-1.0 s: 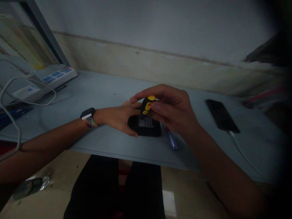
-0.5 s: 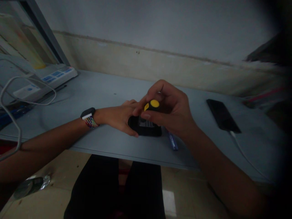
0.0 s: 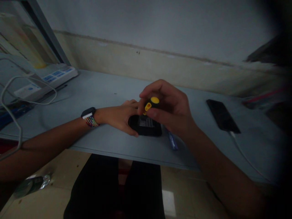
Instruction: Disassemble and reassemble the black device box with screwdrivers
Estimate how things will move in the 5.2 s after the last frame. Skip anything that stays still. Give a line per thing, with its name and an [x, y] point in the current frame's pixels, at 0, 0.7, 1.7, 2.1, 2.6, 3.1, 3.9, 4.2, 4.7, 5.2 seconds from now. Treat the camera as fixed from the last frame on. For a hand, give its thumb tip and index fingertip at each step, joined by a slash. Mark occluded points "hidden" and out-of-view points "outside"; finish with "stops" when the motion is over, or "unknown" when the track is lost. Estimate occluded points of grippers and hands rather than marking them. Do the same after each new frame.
black and yellow screwdriver: [149, 107] [149, 105] [152, 106] [170, 95] [156, 118] stops
blue and red screwdriver: [171, 137] [171, 137] [171, 137] [171, 137] [171, 137] [164, 147] [168, 188] [166, 193] [162, 195] hidden
left hand: [139, 139]/[146, 120] [139, 139]/[148, 120] [139, 139]/[152, 119] [137, 136]/[153, 115] [141, 121]/[149, 111] [145, 130]/[158, 124] [146, 132]/[156, 122] stops
right hand: [144, 111]/[141, 98] [137, 112]/[141, 99] [154, 101]/[147, 89] [162, 93]/[161, 95] [176, 107]/[175, 107] [171, 140]/[172, 135] [190, 156]/[183, 156] [187, 156]/[181, 157] [177, 159]/[176, 159] [157, 153]/[162, 153]

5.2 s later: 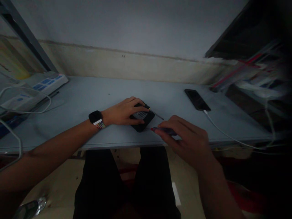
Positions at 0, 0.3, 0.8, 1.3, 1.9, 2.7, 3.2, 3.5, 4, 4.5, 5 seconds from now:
blue and red screwdriver: [161, 130] [165, 138] [159, 146] [151, 148] [150, 146] [155, 139] [157, 135] [155, 128] [154, 134] [155, 134] [150, 136]
left hand: [143, 123]/[151, 111] [144, 122]/[150, 111] [143, 125]/[151, 111] [142, 132]/[154, 114] [140, 131]/[155, 114] [140, 129]/[152, 109] stops
right hand: [155, 130]/[158, 130] [160, 138]/[158, 135] [153, 146]/[152, 141] [147, 147]/[146, 142] [147, 145]/[142, 137] [152, 138]/[147, 132] [156, 133]/[153, 139] [158, 129]/[158, 137] [153, 134]/[149, 137] [153, 133]/[149, 139] [150, 137]/[144, 135]

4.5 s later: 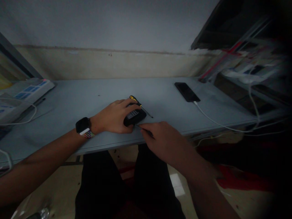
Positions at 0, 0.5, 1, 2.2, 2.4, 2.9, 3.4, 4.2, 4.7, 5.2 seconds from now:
blue and red screwdriver: [147, 131] [143, 133] [142, 132] [154, 131] [155, 130] [156, 130] [155, 128] [151, 120] [152, 121] [159, 114]
right hand: [144, 130]/[141, 136] [142, 134]/[137, 132] [142, 131]/[135, 132] [151, 130]/[143, 130] [151, 128]/[144, 130] [152, 128]/[146, 134] [151, 126]/[145, 133] [148, 119]/[141, 123] [149, 121]/[144, 121] [158, 116]/[157, 109]

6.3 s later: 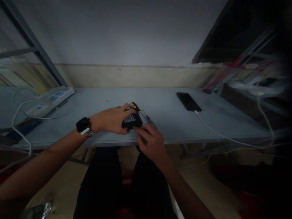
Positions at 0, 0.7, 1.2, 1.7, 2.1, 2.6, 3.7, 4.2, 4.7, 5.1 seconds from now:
black device box base with green circuit board: [132, 124] [132, 122] [130, 122] [129, 118] stops
black device box cover with label: [130, 117] [129, 113] [129, 113] [130, 108] [126, 99] [125, 99] [123, 100] [123, 102] stops
left hand: [126, 129]/[136, 114] [125, 124]/[130, 114] [126, 122]/[131, 114] [124, 108]/[130, 107] [119, 90]/[126, 95] [115, 95]/[117, 95] [102, 98]/[102, 93] [108, 103]/[110, 94] [109, 101]/[105, 100] [108, 100]/[106, 101]
right hand: [139, 132]/[133, 128] [137, 130]/[133, 131] [138, 127]/[135, 126] [137, 108]/[132, 108] [133, 97]/[132, 99] [128, 94]/[127, 95] [129, 99]/[127, 92] [130, 100]/[127, 96] [132, 99]/[129, 96] [134, 98]/[133, 98]

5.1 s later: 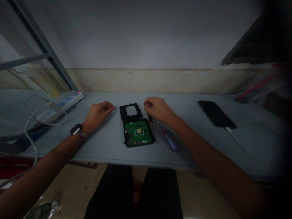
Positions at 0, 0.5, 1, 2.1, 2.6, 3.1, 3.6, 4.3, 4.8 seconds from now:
black and yellow screwdriver: [151, 120] [149, 121] [149, 121] [149, 121] [149, 121] [149, 119] [152, 119] [159, 117] [159, 117]
black device box cover with label: [131, 112] [131, 112] [131, 112] [131, 112] [131, 112] [131, 112] [131, 112] [133, 110] [140, 104]
left hand: [116, 108]/[113, 109] [116, 111]/[117, 111] [109, 113]/[108, 112] [109, 112]/[113, 112] [113, 112]/[113, 113] [116, 110]/[115, 111] [116, 109]/[116, 110] [126, 118]/[128, 110] [134, 112]/[132, 108]
right hand: [145, 106]/[143, 107] [144, 109]/[142, 110] [145, 108]/[143, 110] [144, 108]/[143, 110] [144, 109]/[142, 110] [145, 113]/[142, 110] [148, 112]/[145, 111] [156, 110]/[153, 109] [155, 109]/[153, 108]

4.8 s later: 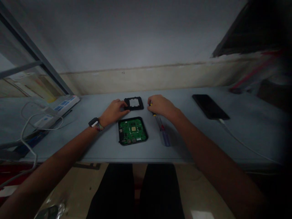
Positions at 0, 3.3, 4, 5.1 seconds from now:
black device box cover with label: [134, 103] [123, 106] [133, 103] [134, 100]
left hand: [129, 111]/[127, 108] [130, 140]/[125, 117] [125, 106]/[125, 110] [128, 106]/[128, 98]
right hand: [150, 107]/[148, 106] [152, 98]/[161, 105] [148, 102]/[143, 104] [149, 100]/[144, 101]

